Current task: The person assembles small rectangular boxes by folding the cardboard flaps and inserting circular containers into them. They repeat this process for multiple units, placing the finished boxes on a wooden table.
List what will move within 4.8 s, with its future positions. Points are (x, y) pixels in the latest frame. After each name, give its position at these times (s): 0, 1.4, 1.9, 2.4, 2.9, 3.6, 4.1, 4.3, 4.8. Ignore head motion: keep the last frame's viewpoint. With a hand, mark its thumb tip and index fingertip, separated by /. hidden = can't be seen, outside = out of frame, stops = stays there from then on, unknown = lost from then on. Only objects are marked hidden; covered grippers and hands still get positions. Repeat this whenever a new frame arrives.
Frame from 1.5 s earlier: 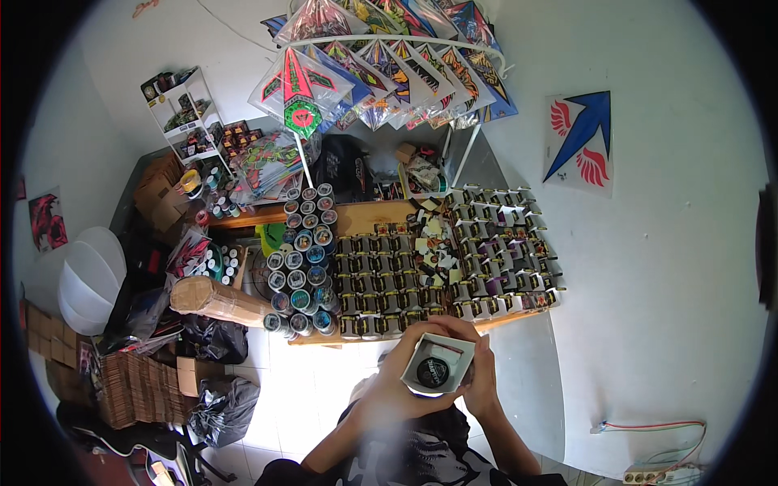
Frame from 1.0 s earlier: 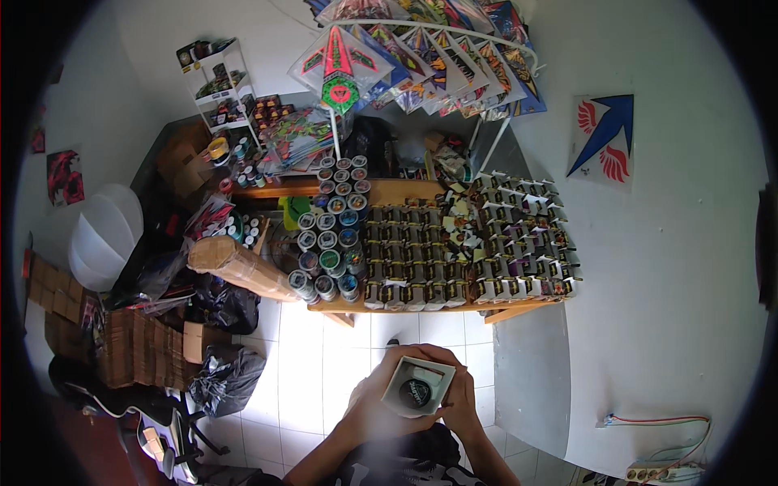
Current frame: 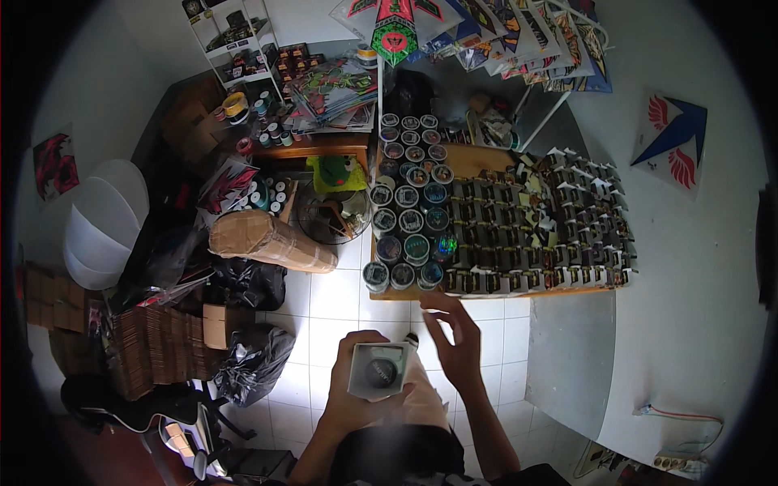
black and yellow cardboard box: (378, 372) (341, 340) (366, 371) (382, 384) (375, 397) (358, 427) (366, 418) (364, 415) (359, 416)
round container with black and white label: (430, 275) (408, 276) (430, 360) (401, 363) (383, 368) (368, 399) (378, 394) (372, 390) (364, 389)
left hand: (414, 386)/(377, 337) (375, 356)/(333, 311) (418, 400)/(367, 326) (430, 413)/(375, 338) (422, 422)/(357, 346) (400, 452)/(342, 381) (407, 441)/(353, 374) (408, 440)/(352, 365) (406, 437)/(342, 368)
right hand: (425, 317)/(428, 294) (386, 290)/(402, 253) (361, 415)/(442, 395) (321, 429)/(400, 384) (365, 444)/(359, 406) (349, 482)/(332, 450) (360, 467)/(337, 436) (357, 468)/(335, 439) (364, 466)/(333, 439)

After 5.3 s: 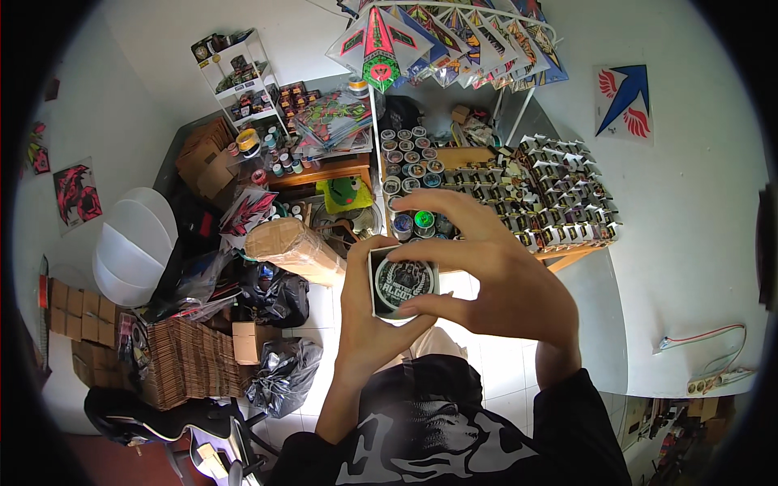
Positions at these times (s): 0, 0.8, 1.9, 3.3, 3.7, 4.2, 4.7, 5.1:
black and yellow cardboard box: (404, 283) (415, 291) (424, 322) (429, 317) (458, 308) (455, 295) (453, 300) (443, 299)
round container with black and white label: (405, 282) (415, 290) (419, 322) hidden hidden hidden hidden hidden
left hand: (440, 304)/(390, 240) (446, 310)/(402, 248) (457, 350)/(420, 284) (437, 352)/(442, 315) (453, 350)/(466, 312) (457, 344)/(461, 300) (450, 341)/(456, 304) (448, 349)/(453, 307)
right hand: (415, 307)/(397, 259) (415, 319)/(396, 275) (452, 315)/(425, 277) (444, 321)/(438, 282) (481, 265)/(467, 247) (482, 230)/(447, 221) (432, 247)/(424, 244) (466, 226)/(416, 227)

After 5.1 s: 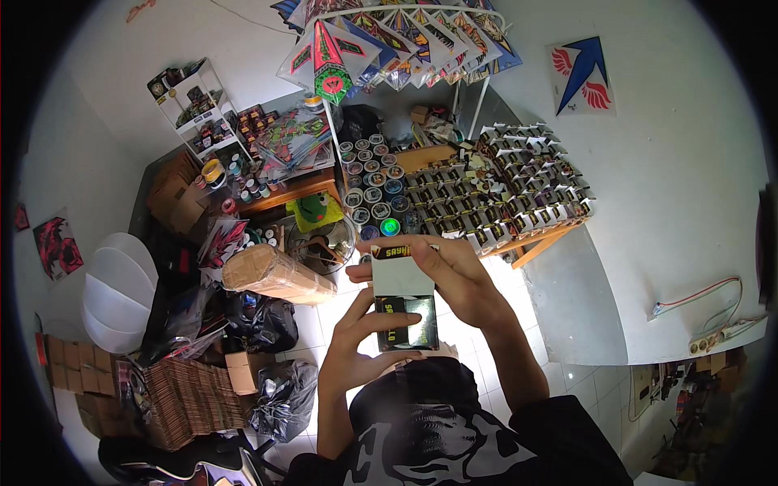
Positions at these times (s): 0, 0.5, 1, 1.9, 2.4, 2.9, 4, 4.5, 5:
black and yellow cardboard box: (405, 311) (422, 315) (416, 315) (413, 318) (412, 320) (414, 316) (395, 319) (390, 308) (383, 313)
left hand: (422, 357)/(418, 316) (427, 357)/(429, 320) (430, 361)/(427, 317) (432, 358)/(413, 295) (430, 360)/(357, 274) (429, 358)/(350, 254) (412, 360)/(335, 254) (412, 343)/(345, 251) (403, 350)/(329, 247)
right hand: (412, 236)/(365, 244) (396, 254)/(384, 257) (418, 237)/(377, 245) (444, 262)/(424, 237) (441, 298)/(427, 282) (448, 327)/(436, 311) (423, 339)/(411, 320) (404, 309)/(397, 288) (419, 323)/(396, 312)

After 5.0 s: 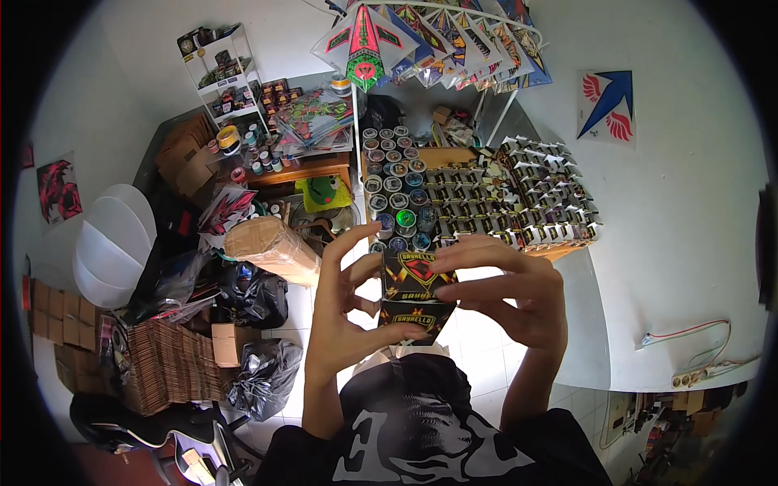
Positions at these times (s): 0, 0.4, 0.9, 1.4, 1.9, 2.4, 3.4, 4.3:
black and yellow cardboard box: (417, 295) (413, 302) (417, 306) (426, 297) (468, 285) (546, 230) (533, 148) (476, 145)
left hand: (427, 335)/(368, 222) (424, 338)/(363, 225) (428, 339)/(368, 229) (437, 332)/(381, 237) (466, 331)/(453, 257) (538, 281)/(530, 211) (526, 167)/(496, 134) (459, 180)/(452, 170)
right hand: (452, 309)/(438, 293) (452, 309)/(436, 295) (447, 324)/(439, 302) (431, 328)/(422, 312) (464, 323)/(472, 252) (541, 265)/(542, 211) (535, 182)/(530, 143) (480, 167)/(468, 141)

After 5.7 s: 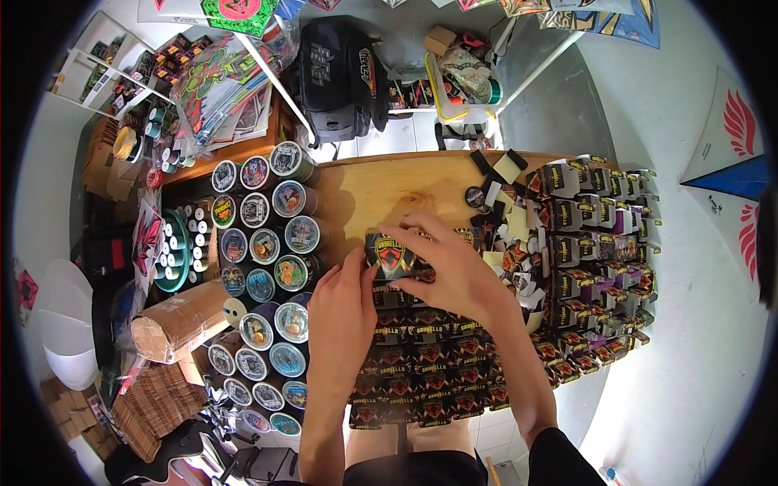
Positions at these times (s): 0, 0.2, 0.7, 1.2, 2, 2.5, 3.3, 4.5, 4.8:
black and yellow cardboard box: (343, 296) (343, 296) (343, 296) (343, 296) (343, 296) (343, 296) (356, 295) (371, 347) outside
left hand: (369, 272)/(361, 250) (364, 266)/(357, 244) (359, 268)/(358, 260) (348, 278)/(363, 252) (436, 318)/(448, 286) (434, 345)/(446, 309) (337, 307)/(339, 279) (378, 411)/(332, 327) outside
right hand: (402, 285)/(386, 232) (398, 278)/(383, 226) (395, 262)/(383, 234) (398, 254)/(392, 233) (505, 306)/(501, 285) (512, 338)/(513, 321) (378, 289)/(372, 257) (384, 327)/(362, 295) unknown

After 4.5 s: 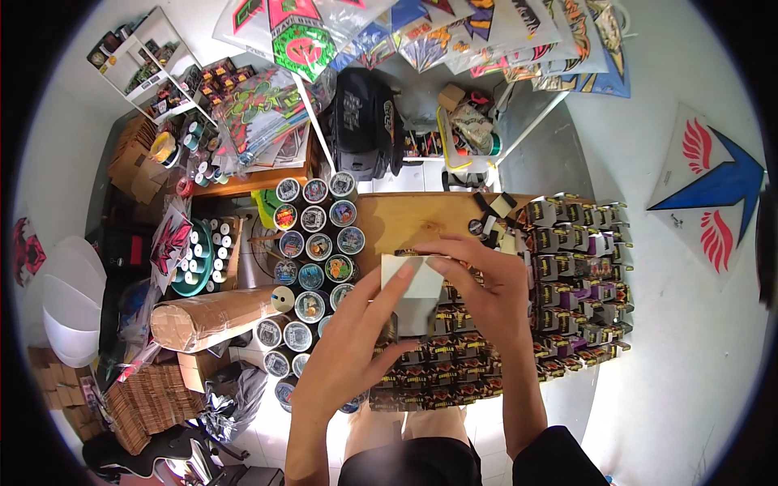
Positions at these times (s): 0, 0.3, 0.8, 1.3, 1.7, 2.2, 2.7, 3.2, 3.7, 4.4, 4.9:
black and yellow cardboard box: (412, 299) (463, 417) outside outside outside outside outside outside outside outside outside
left hand: (412, 352)/(401, 267) (416, 432)/(460, 360) outside outside outside outside outside outside/(531, 461) outside/(536, 440) outside/(559, 433) outside/(559, 447)
right hand: (432, 264)/(422, 245) (529, 336)/(532, 274) (577, 457)/(531, 437) unknown

